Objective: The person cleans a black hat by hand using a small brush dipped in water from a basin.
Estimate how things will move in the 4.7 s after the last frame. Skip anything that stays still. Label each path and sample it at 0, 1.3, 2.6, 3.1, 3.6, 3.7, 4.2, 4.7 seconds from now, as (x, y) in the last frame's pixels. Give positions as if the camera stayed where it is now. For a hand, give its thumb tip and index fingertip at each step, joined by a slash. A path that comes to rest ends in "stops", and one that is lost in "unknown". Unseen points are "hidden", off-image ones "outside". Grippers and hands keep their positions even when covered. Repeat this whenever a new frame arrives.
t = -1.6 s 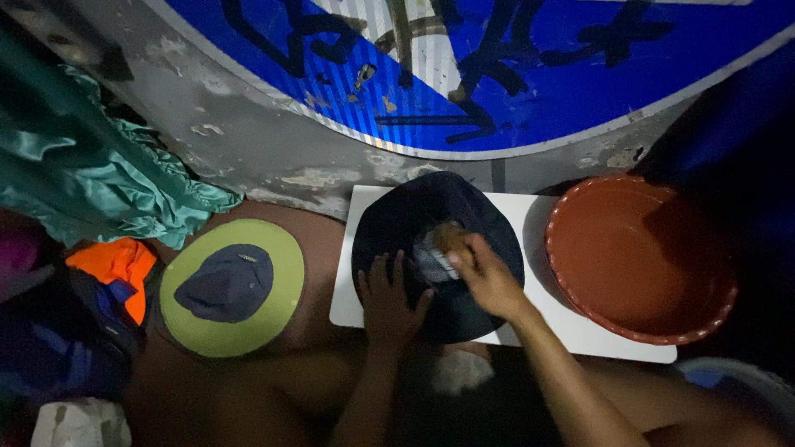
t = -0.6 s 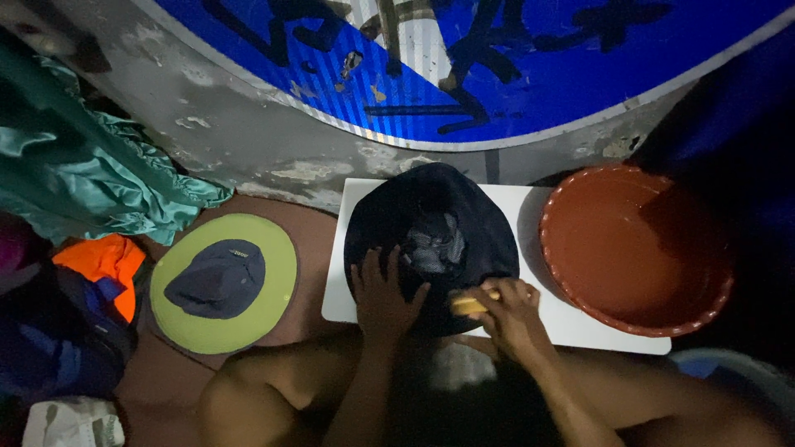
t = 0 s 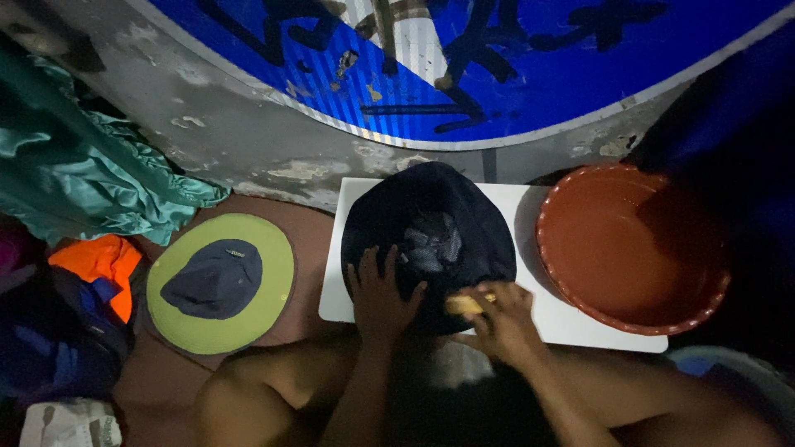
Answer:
small wooden scrub brush: (468, 303) (447, 319) (452, 313) (456, 308) (458, 307) (435, 323) (432, 320) (430, 327)
right hand: (468, 321)/(465, 292) (442, 324)/(457, 305) (445, 337)/(460, 302) (450, 317)/(463, 299) (454, 315)/(465, 299) (441, 332)/(449, 310) (428, 334)/(449, 310) (436, 335)/(446, 313)

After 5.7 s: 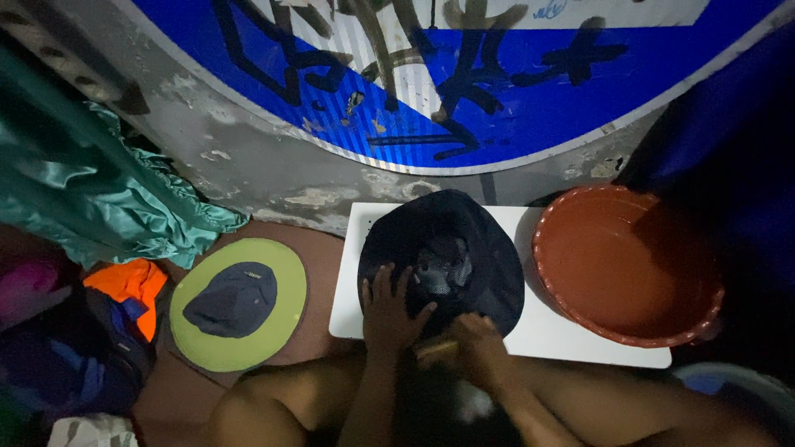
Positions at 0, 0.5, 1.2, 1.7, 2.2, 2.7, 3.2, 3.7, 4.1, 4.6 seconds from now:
small wooden scrub brush: (437, 350) (445, 346) (474, 328) (472, 322) (467, 334) (466, 326) (466, 328) (462, 327) (478, 313) (482, 312)
left hand: (434, 302)/(409, 266) (435, 303)/(409, 267) (424, 305)/(406, 267) (438, 296)/(409, 263) (433, 302)/(412, 265) (421, 285)/(400, 265) (433, 291)/(399, 262) (450, 307)/(408, 258) (448, 303)/(408, 260) (438, 297)/(410, 262)
right hand: (439, 356)/(453, 337) (447, 349)/(458, 333) (467, 333)/(483, 325) (467, 327)/(483, 318) (465, 334)/(479, 324) (465, 331)/(478, 319) (468, 331)/(476, 320) (462, 332)/(479, 324) (472, 314)/(491, 313) (474, 313)/(494, 312)

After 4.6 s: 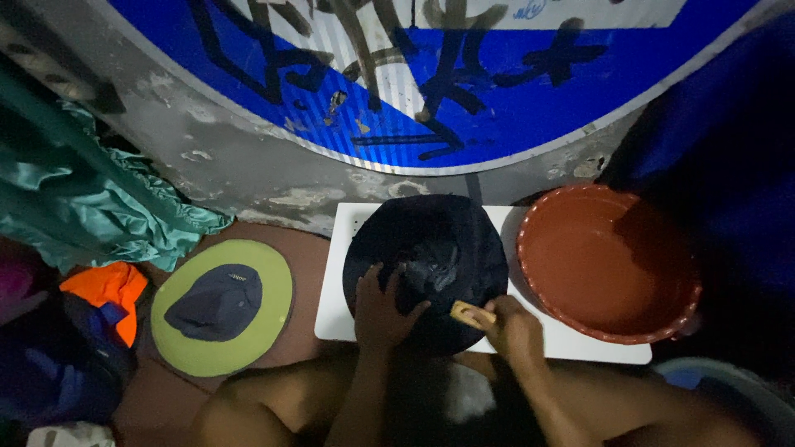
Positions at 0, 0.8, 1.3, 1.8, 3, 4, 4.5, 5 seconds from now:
small wooden scrub brush: (472, 315) (439, 345) (442, 328) (440, 328) (461, 312) (450, 317) (436, 331) (438, 326)
left hand: (428, 302)/(399, 266) (425, 301)/(399, 267) (426, 300)/(402, 265) (425, 299)/(400, 266) (420, 299)/(382, 257) stops
right hand: (464, 317)/(484, 315) (444, 352)/(451, 333) (439, 345)/(454, 329) (440, 347)/(456, 331) (457, 329)/(475, 317) (449, 337)/(463, 321) (440, 354)/(462, 334) (441, 350)/(454, 328)

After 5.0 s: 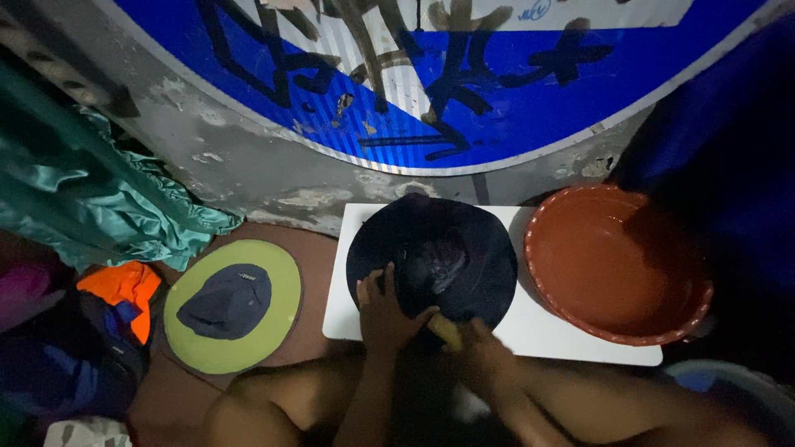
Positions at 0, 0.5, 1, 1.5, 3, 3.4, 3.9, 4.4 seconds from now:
small wooden scrub brush: (445, 330) (448, 331) (456, 325) (472, 311) (485, 303) (477, 310) (475, 307) (470, 311)
right hand: (447, 356)/(460, 333) (448, 354)/(465, 333) (455, 343)/(468, 329) (464, 345)/(478, 317) (479, 328)/(495, 308) (474, 346)/(483, 310) (467, 345)/(486, 313) (476, 338)/(483, 316)

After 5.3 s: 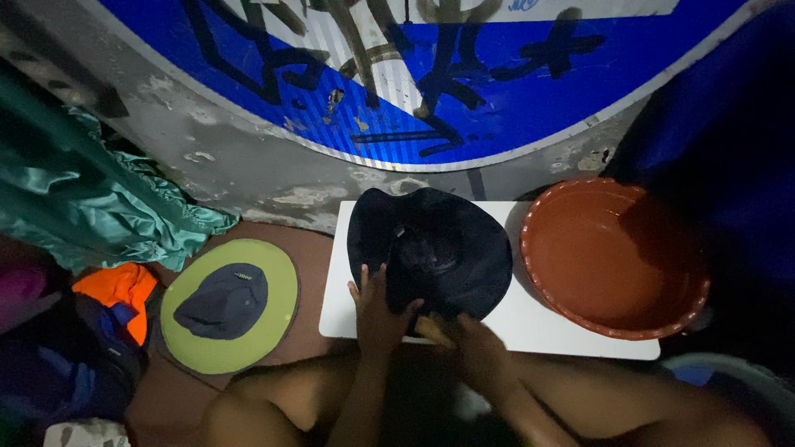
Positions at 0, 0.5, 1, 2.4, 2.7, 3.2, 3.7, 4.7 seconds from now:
small wooden scrub brush: (435, 332) (434, 332) (439, 327) (436, 330) (487, 295) (486, 296) (483, 299) (464, 315)
left hand: (423, 300)/(384, 266) (417, 301)/(386, 267) (418, 300)/(387, 266) (418, 306)/(390, 265) (418, 308)/(392, 266) (416, 315)/(398, 271) (414, 312)/(396, 272) (416, 308)/(390, 287)
right hand: (450, 347)/(456, 327) (443, 352)/(445, 321) (457, 342)/(451, 318) (450, 348)/(452, 327) (488, 321)/(493, 290) (487, 321)/(493, 288) (476, 335)/(491, 294) (461, 353)/(481, 322)

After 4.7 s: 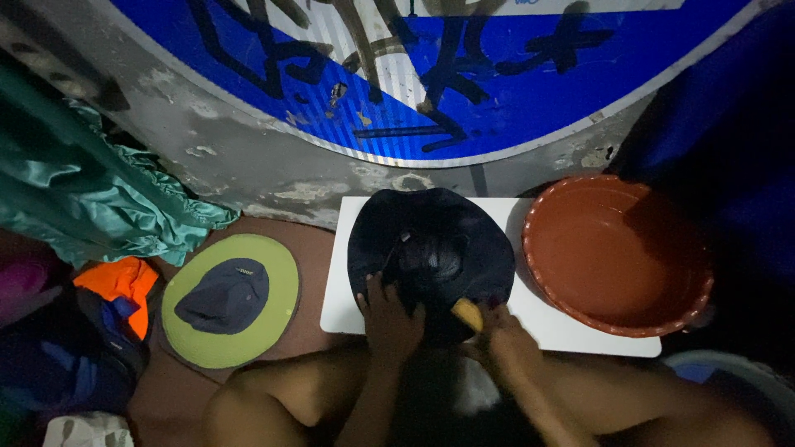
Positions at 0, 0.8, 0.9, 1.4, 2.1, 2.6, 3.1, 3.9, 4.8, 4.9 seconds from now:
small wooden scrub brush: (468, 314) (485, 299) (468, 308) (469, 311) (455, 325) (469, 316) (466, 321) (437, 356) (436, 354) (455, 342)
left hand: (420, 307)/(394, 286) (424, 296)/(391, 270) (424, 297)/(392, 270) (420, 300)/(395, 269) (412, 298)/(393, 275) (430, 299)/(395, 272) (429, 302)/(398, 270) (426, 301)/(394, 267) (418, 300)/(398, 263) (419, 299)/(399, 262)
right hand: (465, 353)/(485, 321) (481, 337)/(494, 296) (466, 350)/(482, 305) (494, 332)/(497, 326) (475, 348)/(470, 326) (485, 338)/(479, 311) (462, 344)/(481, 316) (451, 352)/(448, 347) (459, 356)/(439, 339) (470, 344)/(451, 332)

